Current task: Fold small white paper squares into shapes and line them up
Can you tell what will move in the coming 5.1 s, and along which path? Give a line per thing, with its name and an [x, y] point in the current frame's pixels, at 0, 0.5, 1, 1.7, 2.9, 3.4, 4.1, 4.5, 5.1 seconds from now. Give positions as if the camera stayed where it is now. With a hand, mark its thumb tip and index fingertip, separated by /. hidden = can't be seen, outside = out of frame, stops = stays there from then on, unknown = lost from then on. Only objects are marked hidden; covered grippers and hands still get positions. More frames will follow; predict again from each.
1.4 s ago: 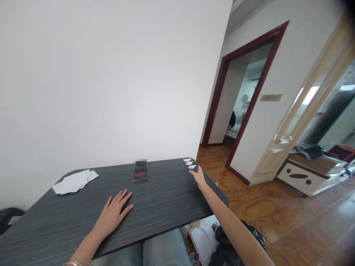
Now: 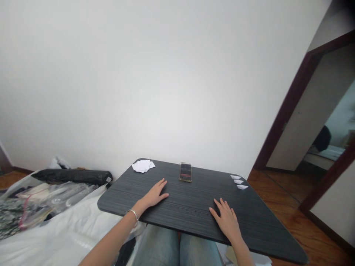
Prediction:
white paper sheet: hidden [144, 166] [145, 167] [169, 169] [190, 192] [189, 192] [186, 184] [191, 179] [190, 183]
left hand: [167, 193]/[167, 181] [145, 168]/[145, 164] [144, 168]/[143, 170] [163, 165]/[163, 169] [189, 186]/[189, 188] [188, 186]/[190, 187] [184, 179]/[183, 183] [182, 177]/[184, 173] [183, 178]/[188, 182]

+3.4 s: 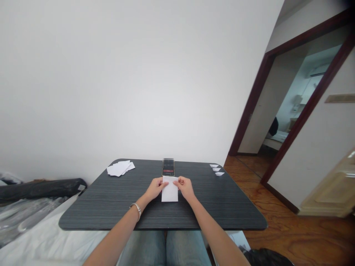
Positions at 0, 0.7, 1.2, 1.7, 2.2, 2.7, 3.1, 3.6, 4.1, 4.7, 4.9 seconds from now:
white paper sheet: [170, 189] [167, 181] [171, 176] [171, 180] [170, 181] [170, 181] [170, 181] [170, 181] [171, 181] [178, 189] [179, 188]
left hand: [169, 183]/[171, 184] [164, 177]/[164, 181] [161, 175]/[164, 171] [163, 177]/[168, 179] [166, 180]/[163, 178] [169, 184]/[168, 176] [167, 182]/[167, 177] [167, 181]/[166, 174] [167, 179]/[167, 176] [173, 185]/[171, 177] [179, 193]/[174, 174]
right hand: [174, 182]/[176, 184] [179, 177]/[178, 178] [176, 182]/[173, 181] [177, 179]/[177, 181] [175, 180]/[176, 184] [175, 180]/[178, 185] [174, 181]/[178, 183] [175, 180]/[176, 184] [176, 180]/[178, 184] [183, 188]/[181, 192] [186, 188]/[182, 193]

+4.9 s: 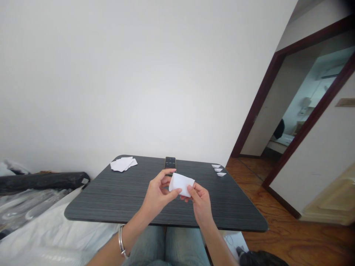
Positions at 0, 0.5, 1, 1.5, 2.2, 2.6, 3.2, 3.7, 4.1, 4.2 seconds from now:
left hand: [181, 189]/[176, 171] [178, 184]/[175, 172] [179, 185]/[176, 172] [177, 182]/[175, 175] [177, 183]/[174, 181] [176, 183]/[175, 181] [177, 184]/[176, 182] stops
right hand: [188, 186]/[184, 190] [188, 185]/[185, 190] [188, 186]/[183, 186] [187, 188]/[185, 191] [189, 185]/[190, 193] [189, 185]/[189, 189] [189, 185]/[188, 184] [187, 184]/[188, 185] [187, 185]/[187, 181] [187, 185]/[186, 182]

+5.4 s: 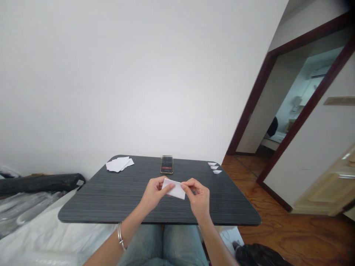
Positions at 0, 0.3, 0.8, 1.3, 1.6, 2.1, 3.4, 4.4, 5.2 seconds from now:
left hand: [176, 185]/[174, 188] [175, 184]/[173, 191] [175, 182]/[172, 187] [176, 186]/[173, 184] [175, 186]/[170, 187] [171, 185]/[166, 188] [172, 191]/[171, 195] [172, 194]/[170, 206] [169, 183]/[169, 187]
right hand: [182, 184]/[182, 187] [181, 184]/[181, 186] [180, 184]/[179, 188] [182, 186]/[183, 183] [182, 187]/[183, 181] [182, 184]/[180, 189] [177, 185]/[178, 194] [179, 185]/[180, 195] [175, 188]/[177, 198]

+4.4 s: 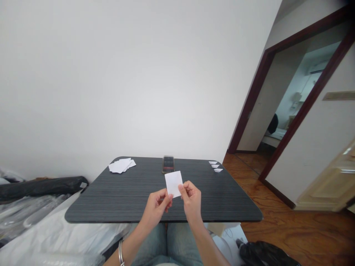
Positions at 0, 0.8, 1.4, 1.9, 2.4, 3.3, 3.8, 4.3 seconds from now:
white paper sheet: [174, 184] [171, 187] [167, 188] [171, 187] [172, 200] [177, 194] [169, 186] [171, 183]
left hand: [174, 194]/[172, 205] [171, 183]/[170, 187] [159, 179]/[158, 192] [163, 179]/[163, 183] [172, 186]/[169, 195] [172, 194]/[173, 193] [161, 190]/[165, 190] [151, 180]/[153, 175]
right hand: [180, 185]/[182, 194] [176, 188]/[179, 198] [172, 189]/[175, 199] [177, 188]/[178, 198] [174, 184]/[176, 193] [182, 179]/[182, 187] [177, 185]/[173, 196] [176, 188]/[175, 194]

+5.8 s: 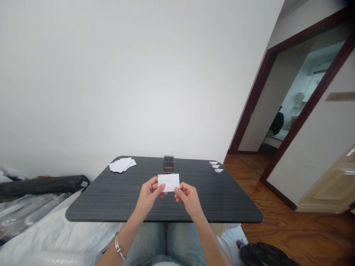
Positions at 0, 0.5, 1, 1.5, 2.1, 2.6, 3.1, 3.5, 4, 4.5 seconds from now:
white paper sheet: [169, 183] [170, 183] [168, 186] [170, 187] [170, 191] [171, 187] stops
left hand: [166, 185]/[166, 182] [172, 192]/[168, 182] [167, 186]/[162, 189] [164, 184]/[164, 181] [167, 193]/[169, 192] [170, 192]/[168, 198] [169, 188]/[165, 196] [168, 187]/[162, 191] [169, 187]/[169, 184] [169, 187]/[169, 185]
right hand: [175, 188]/[177, 195] [175, 187]/[177, 193] [176, 187]/[177, 190] [179, 190]/[173, 190] [176, 195]/[174, 194] [176, 191]/[177, 196] [178, 189]/[179, 198] [178, 187]/[176, 194] [178, 186]/[178, 195] [177, 185]/[176, 187]

